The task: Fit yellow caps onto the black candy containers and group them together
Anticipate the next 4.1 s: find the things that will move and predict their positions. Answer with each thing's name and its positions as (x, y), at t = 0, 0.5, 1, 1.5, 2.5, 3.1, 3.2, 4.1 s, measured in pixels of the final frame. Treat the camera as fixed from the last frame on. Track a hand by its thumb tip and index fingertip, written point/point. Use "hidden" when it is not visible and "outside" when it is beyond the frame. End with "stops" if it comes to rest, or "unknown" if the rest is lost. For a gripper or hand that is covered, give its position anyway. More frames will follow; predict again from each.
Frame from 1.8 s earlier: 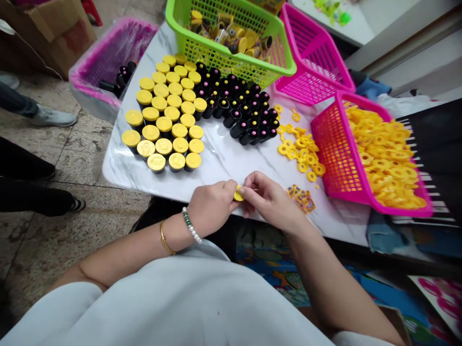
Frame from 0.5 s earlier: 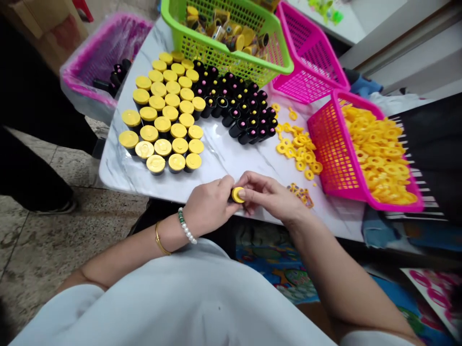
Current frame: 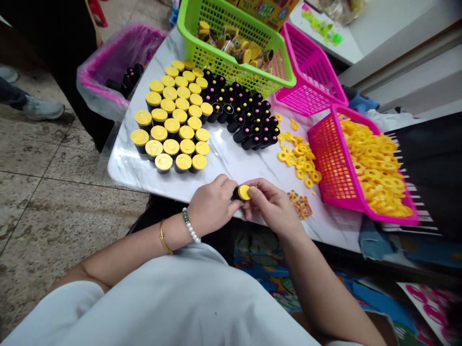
black candy container with yellow cap: (243, 193) (243, 196) (236, 156) (229, 145) stops
black candy container: hidden hidden hidden hidden (242, 147) (245, 174) (243, 176) (245, 177)
yellow flip cap: hidden hidden hidden hidden (269, 177) (260, 169) (258, 171) (255, 174)
left hand: (240, 200)/(237, 192) (233, 199)/(234, 195) (234, 212)/(234, 214) (249, 177)/(251, 157) (245, 152)/(245, 142) (252, 178)/(251, 171) (250, 180)/(249, 172) (253, 181)/(246, 175)
right hand: (246, 190)/(242, 189) (237, 195)/(240, 192) (225, 163)/(230, 158) (292, 156)/(288, 152) (271, 180)/(272, 171) (261, 174)/(259, 165) (261, 175)/(259, 166) (262, 170)/(254, 168)

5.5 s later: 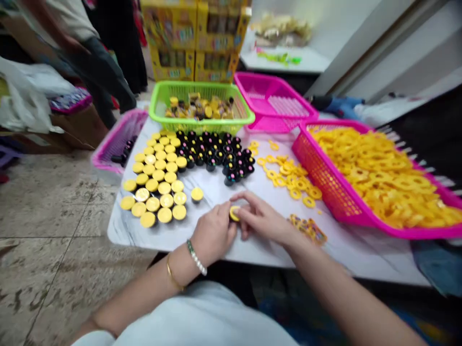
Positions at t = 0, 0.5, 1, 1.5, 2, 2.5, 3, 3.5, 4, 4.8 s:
black candy container: (233, 215) (191, 196) (190, 192) stops
yellow flip cap: (235, 211) (192, 191) stops
black candy container: hidden hidden hidden hidden (224, 203) (224, 213) stops
yellow flip cap: hidden hidden hidden (266, 185) (260, 208) (232, 212) (229, 210) stops
left hand: (231, 222)/(233, 204) (210, 232)/(217, 236) (216, 231)/(218, 233) (238, 186)/(225, 173) (231, 209)/(226, 199) (233, 217)/(229, 211) (235, 218)/(238, 219) (230, 221)/(238, 220) (235, 215)/(232, 205) (235, 218)/(229, 212)
right hand: (230, 210)/(233, 205) (190, 178)/(188, 183) (263, 179)/(257, 176) (277, 187)/(273, 182) (266, 203)/(259, 202) (232, 210)/(230, 207) (227, 209)/(232, 208) (228, 209)/(232, 208) (229, 205)/(235, 209) (227, 212)/(231, 208)

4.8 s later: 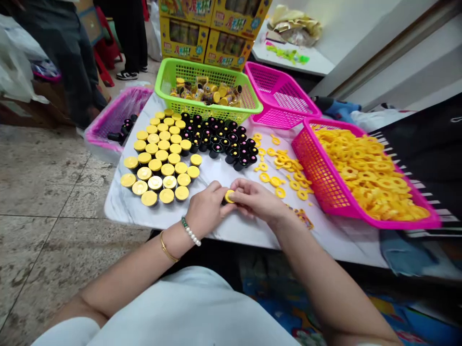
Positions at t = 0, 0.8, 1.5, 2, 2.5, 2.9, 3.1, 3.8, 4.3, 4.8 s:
black candy container: (227, 198) (197, 187) stops
yellow flip cap: (230, 196) (197, 182) stops
black candy container: hidden hidden (248, 153) (230, 192) (233, 193) (236, 193) (235, 194) (233, 195) (233, 196) (210, 176)
yellow flip cap: hidden hidden (280, 184) (244, 190) (240, 191) (241, 191) (240, 191) (239, 192) (236, 192) (212, 171)
left hand: (235, 203)/(229, 197) (247, 181)/(243, 167) (247, 170)/(249, 166) (233, 200)/(231, 189) (231, 200)/(234, 196) (241, 200)/(242, 195) (239, 200)/(240, 198) (242, 198)/(240, 190) (235, 201)/(236, 195) (247, 193)/(249, 175)
right hand: (230, 195)/(233, 193) (275, 180)/(282, 181) (276, 180)/(279, 181) (242, 190)/(246, 191) (238, 187)/(245, 188) (239, 185)/(244, 188) (237, 186)/(245, 187) (243, 184)/(244, 187) (232, 193)/(239, 187) (221, 162)/(221, 165)

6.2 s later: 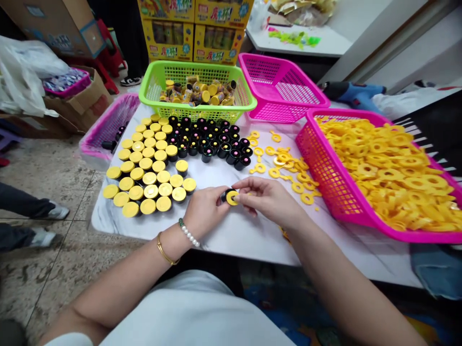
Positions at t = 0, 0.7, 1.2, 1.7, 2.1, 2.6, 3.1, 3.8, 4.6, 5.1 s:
black candy container: (227, 196) (224, 196) (232, 199) (227, 199) (223, 201) (197, 181) stops
yellow flip cap: (233, 197) (230, 194) (234, 196) (232, 197) (223, 196) (197, 177) stops
black candy container: hidden hidden hidden hidden hidden hidden (240, 165) (235, 201) (224, 201) (226, 201)
yellow flip cap: hidden hidden hidden hidden hidden hidden (251, 188) (252, 198) (231, 201) (230, 199)
left hand: (229, 202)/(234, 196) (229, 203)/(235, 199) (234, 191)/(232, 198) (235, 203)/(237, 200) (228, 212)/(225, 191) (238, 212)/(235, 198) (241, 175)/(238, 163) (230, 209)/(231, 199) (233, 211)/(235, 208) (236, 206)/(235, 198)
right hand: (235, 196)/(234, 190) (229, 190)/(233, 189) (230, 190)/(234, 192) (236, 193)/(240, 191) (221, 188)/(230, 190) (247, 169)/(245, 168) (258, 174)/(256, 163) (257, 203)/(252, 201) (228, 195)/(241, 198) (231, 196)/(238, 199)

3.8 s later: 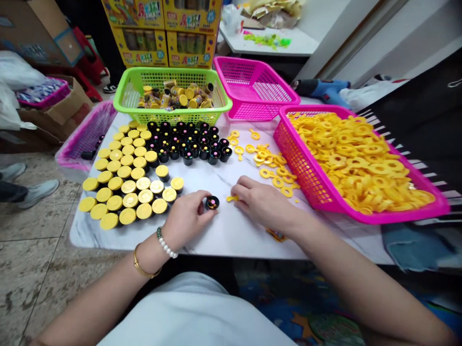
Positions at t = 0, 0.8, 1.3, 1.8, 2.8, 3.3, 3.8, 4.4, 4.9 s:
black candy container: (212, 203) (201, 204) (201, 204) (205, 205) (182, 194) (182, 194) hidden hidden hidden
yellow flip cap: (232, 198) (209, 203) (207, 201) (208, 202) (182, 189) (182, 189) hidden hidden hidden
yellow flip cap: hidden hidden hidden hidden hidden hidden hidden (238, 183) (222, 195)
left hand: (213, 211)/(213, 201) (214, 212)/(217, 209) (217, 207)/(215, 200) (213, 211)/(215, 203) (221, 173)/(218, 162) (225, 218)/(222, 191) (197, 199)/(196, 178) (201, 176)/(185, 160) (194, 170)/(188, 164)
right hand: (238, 202)/(233, 200) (206, 198)/(221, 199) (209, 198)/(219, 200) (206, 203)/(215, 199) (237, 183)/(235, 180) (219, 186)/(209, 178) unknown

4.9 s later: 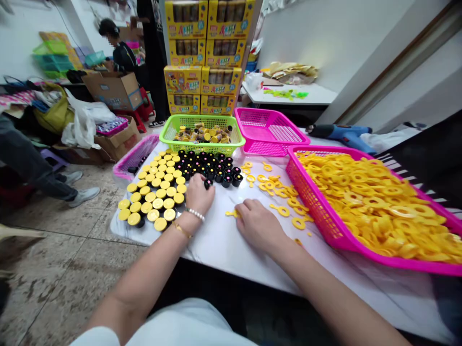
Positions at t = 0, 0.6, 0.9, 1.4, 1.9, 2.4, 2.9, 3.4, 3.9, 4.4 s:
black candy container: (208, 183) (217, 223) (215, 225) (218, 226) (219, 227) (215, 226) (216, 227) (216, 228) (218, 227) (180, 200)
yellow flip cap: (233, 213) (219, 260) (220, 226) (222, 228) (223, 225) (219, 224) (220, 224) (217, 225) (219, 225) (181, 196)
left hand: (212, 189)/(207, 183) (220, 230)/(220, 219) (219, 229)/(222, 221) (220, 230)/(221, 221) (221, 231)/(222, 224) (223, 231)/(224, 229) (221, 232)/(221, 220) (221, 232)/(222, 228) (220, 232)/(221, 228) (198, 241)/(200, 230)
right hand: (242, 216)/(236, 212) (219, 261)/(209, 259) (218, 217)/(217, 217) (223, 223)/(224, 218) (219, 219)/(221, 222) (215, 218)/(225, 222) (226, 215)/(226, 222) (212, 220)/(219, 220) (214, 221)/(217, 221) (179, 195)/(181, 195)

